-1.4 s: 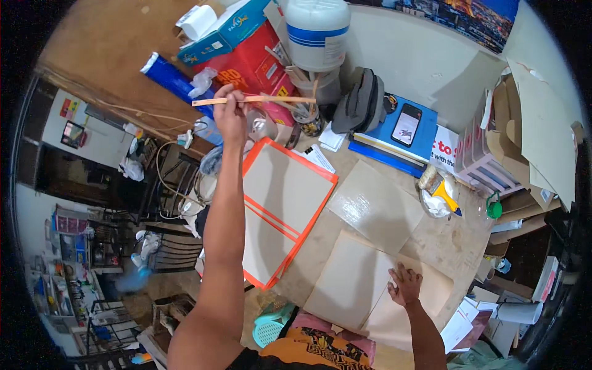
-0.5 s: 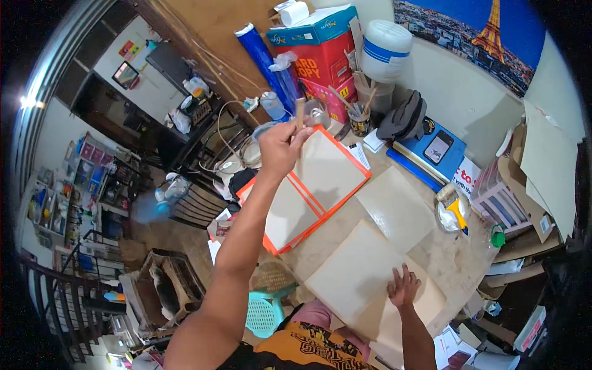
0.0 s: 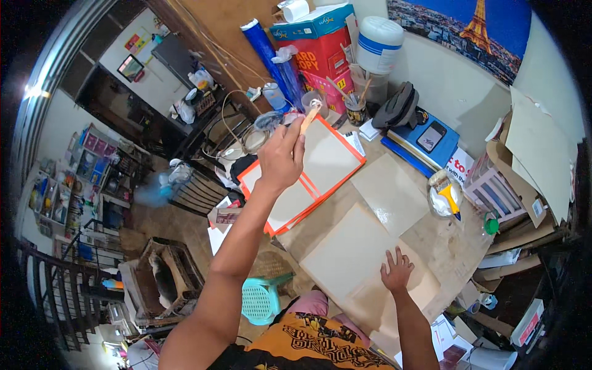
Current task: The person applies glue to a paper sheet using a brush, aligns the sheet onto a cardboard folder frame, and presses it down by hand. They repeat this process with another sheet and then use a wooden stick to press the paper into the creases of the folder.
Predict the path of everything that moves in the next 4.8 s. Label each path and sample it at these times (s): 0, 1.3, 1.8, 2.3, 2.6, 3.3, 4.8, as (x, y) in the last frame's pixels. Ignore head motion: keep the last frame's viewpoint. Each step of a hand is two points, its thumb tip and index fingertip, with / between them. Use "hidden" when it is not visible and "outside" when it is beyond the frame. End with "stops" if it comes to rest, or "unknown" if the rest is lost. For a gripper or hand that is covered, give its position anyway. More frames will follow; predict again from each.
flat wooden stick: hidden hidden hidden (340, 82) (341, 81) (348, 74) (314, 92)
left hand: (301, 136)/(302, 118) (365, 92)/(361, 92) (355, 89)/(355, 85) (337, 73)/(339, 71) (337, 68)/(340, 68) (346, 59)/(347, 60) (312, 62)/(312, 59)

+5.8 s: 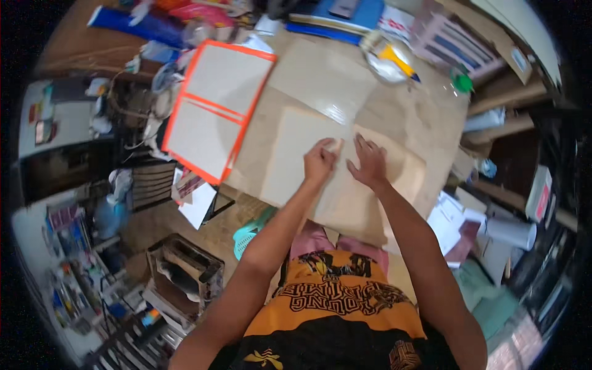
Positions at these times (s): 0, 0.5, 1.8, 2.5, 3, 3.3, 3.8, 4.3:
flat wooden stick: (321, 188) (333, 182) stops
left hand: (329, 152)/(332, 142) (348, 145)/(347, 137) stops
right hand: (350, 162)/(357, 140) (349, 163)/(358, 139) (349, 164)/(353, 150) (350, 164)/(352, 149) (359, 139)/(360, 128) stops

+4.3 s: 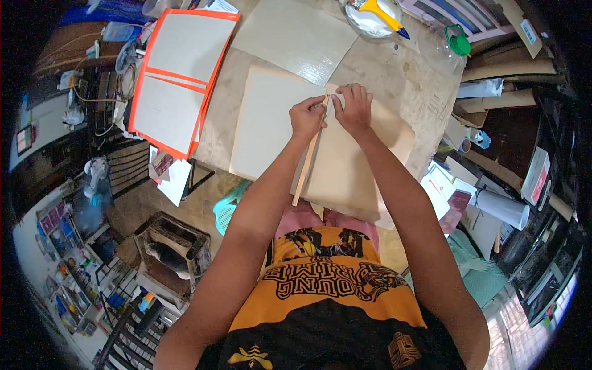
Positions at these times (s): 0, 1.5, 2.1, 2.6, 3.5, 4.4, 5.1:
flat wooden stick: (311, 151) (284, 215) (290, 222) (292, 218) (282, 218) (273, 197) (248, 158)
left hand: (321, 106)/(324, 100) (289, 191)/(293, 181) (296, 191)/(298, 183) (296, 189)/(297, 183) (291, 187)/(293, 177) (290, 169)/(296, 160) (242, 87)/(239, 75)
right hand: (336, 96)/(340, 88) (309, 162)/(312, 133) (308, 175)/(306, 141) unknown

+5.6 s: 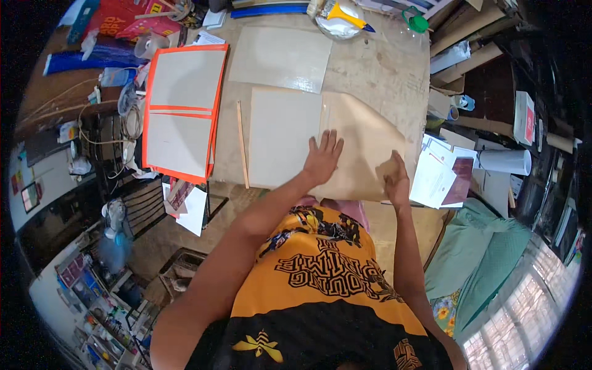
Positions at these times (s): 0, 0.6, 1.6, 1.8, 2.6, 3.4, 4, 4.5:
glue-coated gray cardboard sheet: (280, 58) (280, 58) (280, 58) (283, 59) (296, 90) (354, 144) (356, 148) (357, 150)
left hand: (334, 165)/(339, 139) (319, 157)/(316, 119) (246, 74)/(243, 68) (242, 61)/(238, 59) (227, 100)/(225, 101) (344, 195)/(351, 184) (332, 192)/(318, 178) (332, 191)/(320, 181)
right hand: (387, 177)/(397, 152) (370, 123)/(388, 109) (369, 158)/(379, 139) (365, 162)/(379, 142) (365, 187)/(373, 163) (387, 154)/(386, 144) (387, 119)/(391, 97) (387, 119)/(392, 103)

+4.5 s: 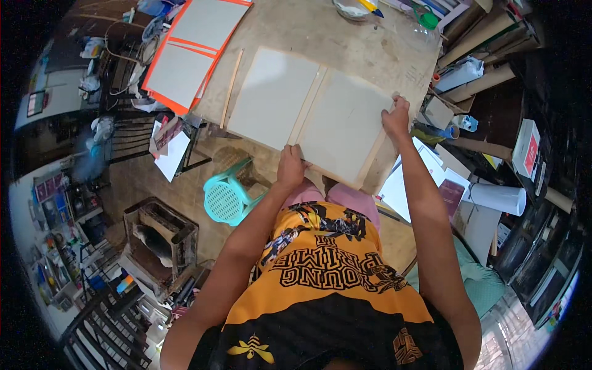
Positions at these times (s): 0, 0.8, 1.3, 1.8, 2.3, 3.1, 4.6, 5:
flat wooden stick: (230, 89) (230, 89) (230, 89) (230, 89) (264, 102) (325, 131) (320, 129) (318, 129)
glue-coated gray cardboard sheet: (344, 126) (343, 124) (341, 124) (347, 128) (360, 133) (366, 131) stops
left hand: (308, 163)/(299, 148) (306, 162)/(298, 147) (302, 160)/(298, 152) (252, 91)/(251, 90) (266, 60)/(263, 52) (337, 94)/(339, 88) (335, 93)/(336, 87) (332, 90)/(335, 87)
right hand: (385, 111)/(395, 97) (379, 107)/(395, 95) (367, 106)/(393, 96) (369, 111)/(403, 105) (377, 121)/(409, 113) (348, 102)/(358, 85) (343, 101)/(353, 85) (341, 109)/(347, 93)

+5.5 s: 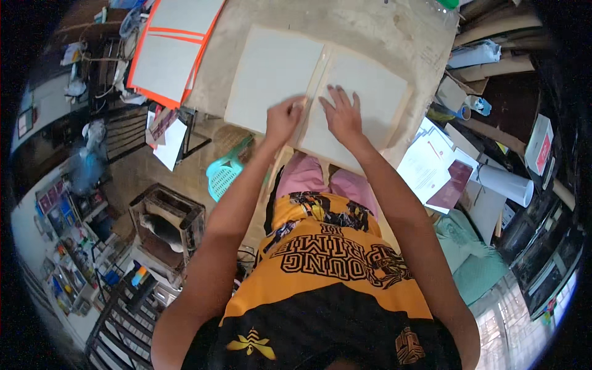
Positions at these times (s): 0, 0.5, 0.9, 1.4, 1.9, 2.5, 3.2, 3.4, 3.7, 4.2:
flat wooden stick: (281, 152) (284, 181) (286, 181) (295, 153) (296, 146) (272, 153) (313, 109) stops
left hand: (298, 105)/(302, 96) (296, 146)/(298, 139) (297, 146)/(299, 138) (296, 146)/(299, 138) (297, 142)/(299, 135) (285, 111)/(286, 104) (332, 64)/(334, 57) stops
right hand: (325, 112)/(326, 95) (314, 150)/(305, 128) (315, 150)/(306, 129) (314, 147)/(306, 129) (313, 145)/(305, 131) (310, 143)/(304, 120) (333, 99)/(345, 65) (339, 101)/(355, 70) (367, 95)/(408, 103) (367, 94)/(407, 101)

